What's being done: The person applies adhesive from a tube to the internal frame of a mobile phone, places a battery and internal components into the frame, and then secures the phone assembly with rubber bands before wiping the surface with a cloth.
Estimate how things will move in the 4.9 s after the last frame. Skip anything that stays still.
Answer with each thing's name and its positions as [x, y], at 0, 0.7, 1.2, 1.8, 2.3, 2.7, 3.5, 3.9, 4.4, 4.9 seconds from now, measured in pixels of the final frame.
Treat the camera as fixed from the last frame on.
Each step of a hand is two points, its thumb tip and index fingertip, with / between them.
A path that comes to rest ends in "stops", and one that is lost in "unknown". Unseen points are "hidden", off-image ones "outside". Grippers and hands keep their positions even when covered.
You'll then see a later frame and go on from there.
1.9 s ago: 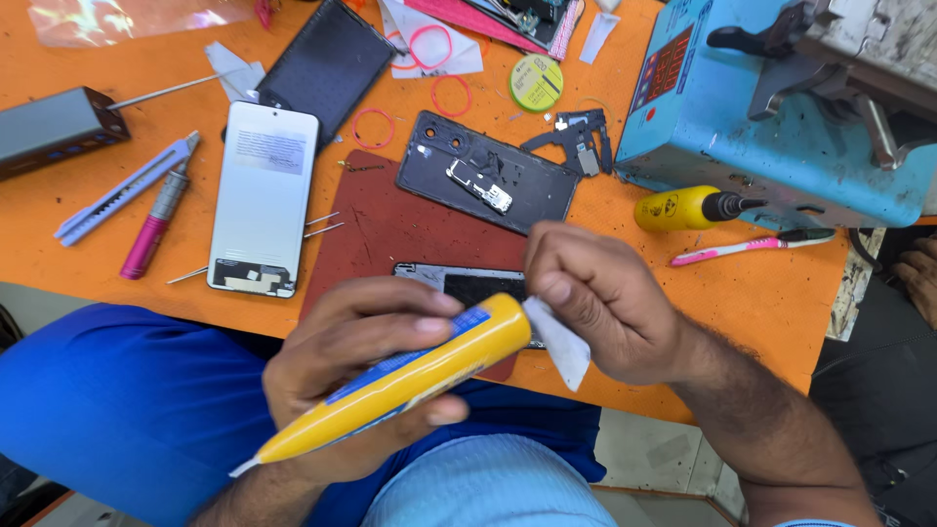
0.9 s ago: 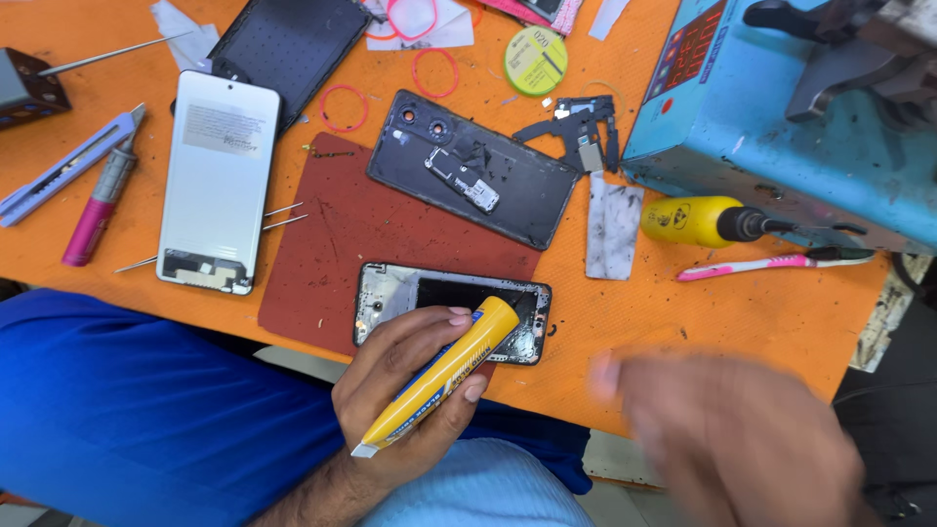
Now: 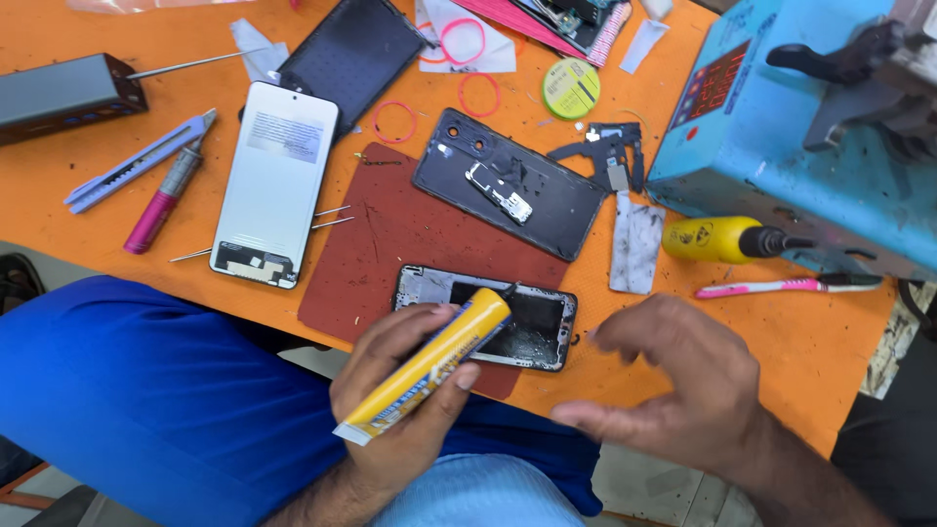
yellow glue tube: [427, 366] [496, 371] [503, 373] [503, 374] [501, 376] [499, 377] [498, 378] [503, 379] [512, 381] [504, 382]
left hand: [471, 363]/[439, 313] [525, 362]/[497, 323] [530, 368]/[505, 325] [528, 373]/[508, 330] [528, 377]/[508, 332] [528, 378]/[510, 333] [523, 380]/[508, 337] [529, 371]/[509, 331] [520, 366]/[517, 333] [517, 371]/[510, 334]
right hand: [557, 407]/[605, 338] [540, 381]/[565, 285] stops

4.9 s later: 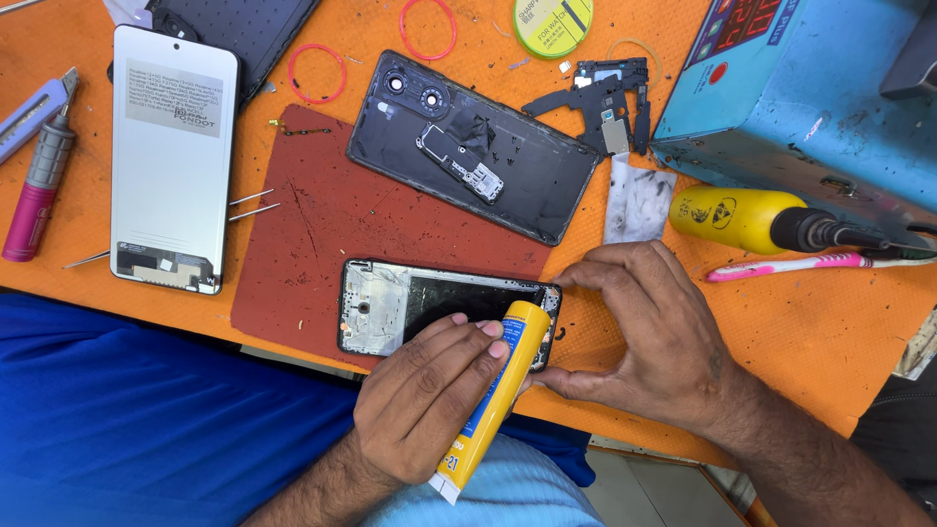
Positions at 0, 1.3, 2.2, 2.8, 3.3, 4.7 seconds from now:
yellow glue tube: [493, 398] [468, 394] [449, 392] [441, 393] [384, 401] [450, 389]
stained white wiping cloth: [638, 203] [642, 209] [643, 236] stops
left hand: [510, 382]/[502, 343] [497, 374]/[473, 339] [488, 373]/[450, 335] [474, 379]/[440, 336] [440, 405]/[393, 355] [484, 370]/[447, 335]
right hand: [544, 378]/[570, 278] [611, 264]/[632, 227] [613, 268]/[645, 262] [547, 311]/[547, 287] [563, 334]/[574, 286] [629, 263]/[653, 232]

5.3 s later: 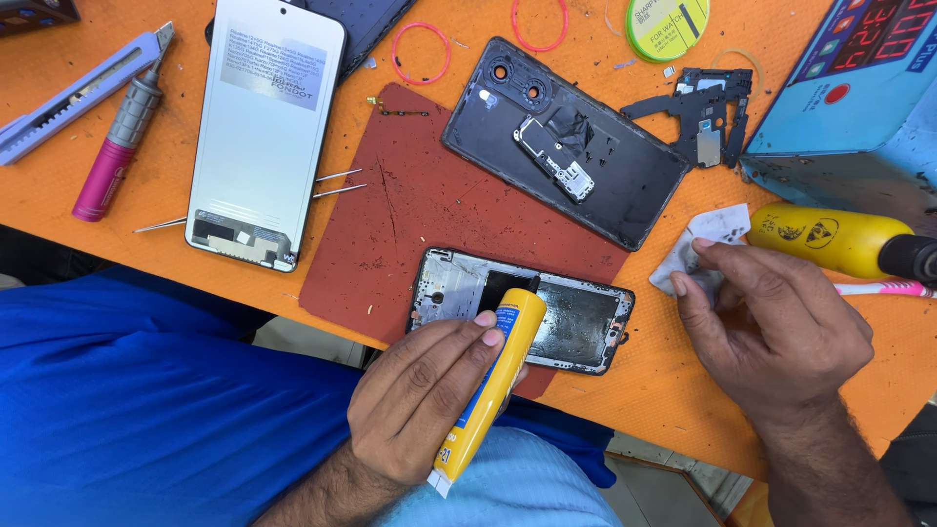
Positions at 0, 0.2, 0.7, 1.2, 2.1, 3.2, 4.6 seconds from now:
yellow glue tube: [490, 388] [488, 387] [476, 385] [471, 386] [450, 382] [411, 379] [497, 392]
left hand: [521, 369]/[493, 330] [518, 369]/[487, 334] [508, 370]/[475, 334] [501, 367]/[468, 333] [476, 359]/[445, 328] [443, 356]/[404, 326] [554, 409]/[546, 354]
right hand: [682, 273]/[710, 245] [684, 272]/[710, 247] [684, 268]/[710, 248] [686, 267]/[711, 247] [696, 263]/[718, 248] [698, 269]/[718, 246] [612, 381]/[658, 282]

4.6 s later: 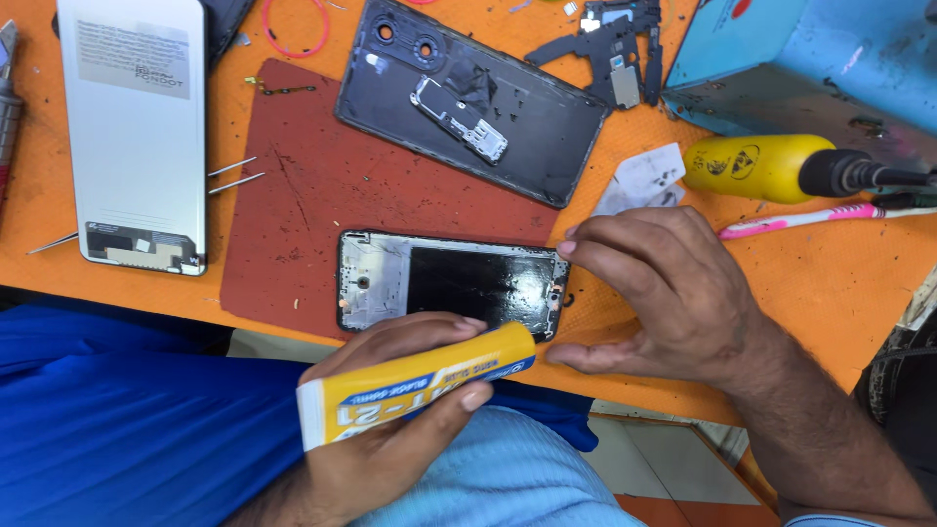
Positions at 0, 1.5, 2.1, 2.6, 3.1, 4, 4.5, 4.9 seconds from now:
yellow glue tube: [417, 381] [466, 365] [464, 360] [455, 359] [451, 356] [434, 358] [424, 358] [416, 355]
left hand: [481, 389]/[463, 334] [516, 361]/[501, 327] [512, 364]/[500, 331] [507, 364]/[492, 333] [501, 362]/[486, 331] [491, 360]/[473, 333] [481, 362]/[463, 333] [474, 359]/[457, 334]
right hand: [550, 353]/[569, 245] [554, 334]/[574, 248] [558, 324]/[572, 252] [598, 305]/[577, 247] [563, 330]/[575, 255] [563, 326]/[578, 248] [557, 334]/[581, 247] [563, 333]/[589, 242]

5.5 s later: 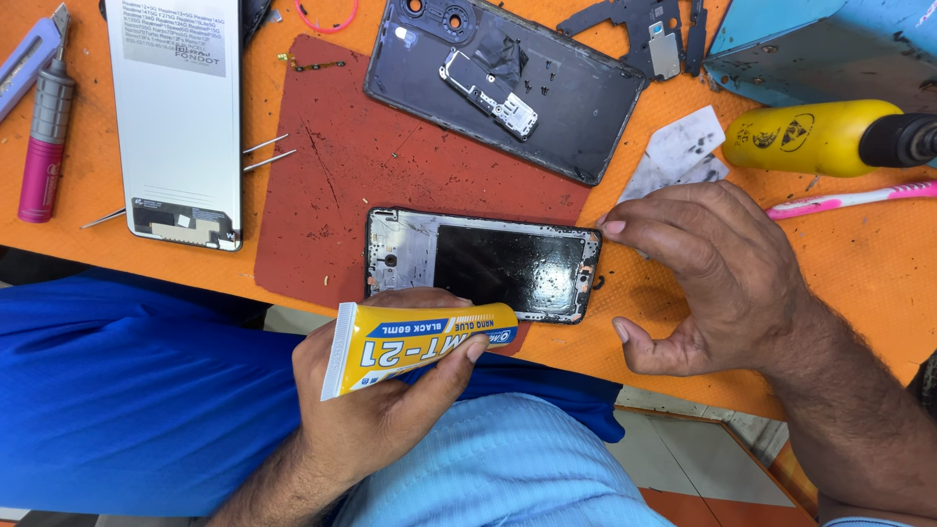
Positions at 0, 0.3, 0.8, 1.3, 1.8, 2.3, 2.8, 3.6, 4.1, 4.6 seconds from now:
yellow glue tube: [416, 343] [411, 343] [396, 342] [382, 340] [372, 337] [365, 339] [350, 337] [323, 338] [313, 339] [300, 338]
left hand: [475, 346]/[455, 321] [471, 346]/[449, 318] [455, 343]/[435, 317] [444, 338]/[420, 308] [434, 337]/[413, 306] [428, 338]/[409, 309] [413, 339]/[391, 311] [389, 338]/[369, 313] [377, 337]/[353, 315] [365, 336]/[336, 315]

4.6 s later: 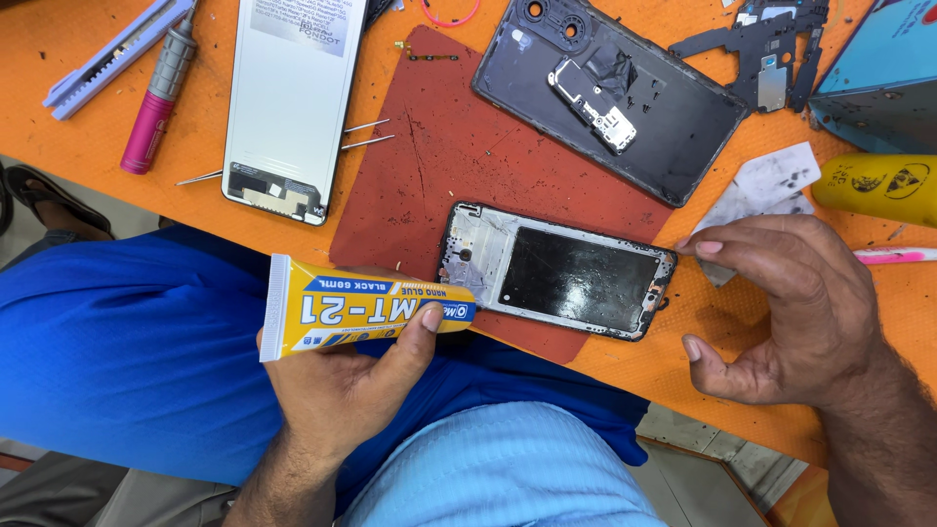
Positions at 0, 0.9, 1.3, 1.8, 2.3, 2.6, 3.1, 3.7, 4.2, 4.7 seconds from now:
yellow glue tube: [366, 307] [336, 307] [323, 306] [310, 305] [301, 307] [300, 306] [300, 305] [301, 300] [303, 292] [303, 285]
left hand: [427, 315]/[402, 290] [399, 312]/[360, 273] [389, 308]/[348, 277] [374, 301]/[338, 278] [368, 301]/[330, 272] [365, 299]/[325, 268] [368, 295]/[337, 275] [366, 291]/[330, 267] [368, 287]/[331, 263] [366, 278]/[330, 253]

